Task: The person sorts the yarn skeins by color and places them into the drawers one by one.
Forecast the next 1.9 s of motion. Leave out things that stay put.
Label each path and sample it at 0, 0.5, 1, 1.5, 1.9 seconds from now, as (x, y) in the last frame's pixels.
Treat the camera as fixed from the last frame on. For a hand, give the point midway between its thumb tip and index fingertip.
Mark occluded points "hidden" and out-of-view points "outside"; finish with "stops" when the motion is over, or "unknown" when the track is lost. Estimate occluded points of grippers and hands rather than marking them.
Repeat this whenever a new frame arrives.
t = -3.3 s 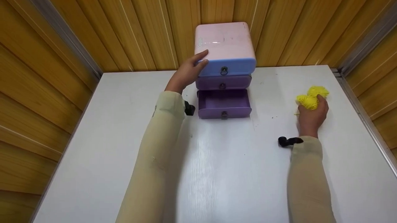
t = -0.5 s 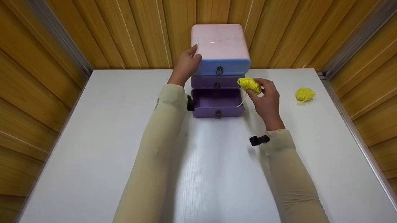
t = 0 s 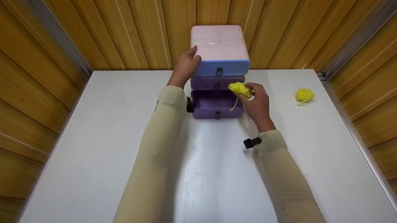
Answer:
oblong yellow yarn skein: (241, 90) (231, 102) stops
right hand: (244, 92) (239, 97) (244, 97) (253, 95) (266, 89)

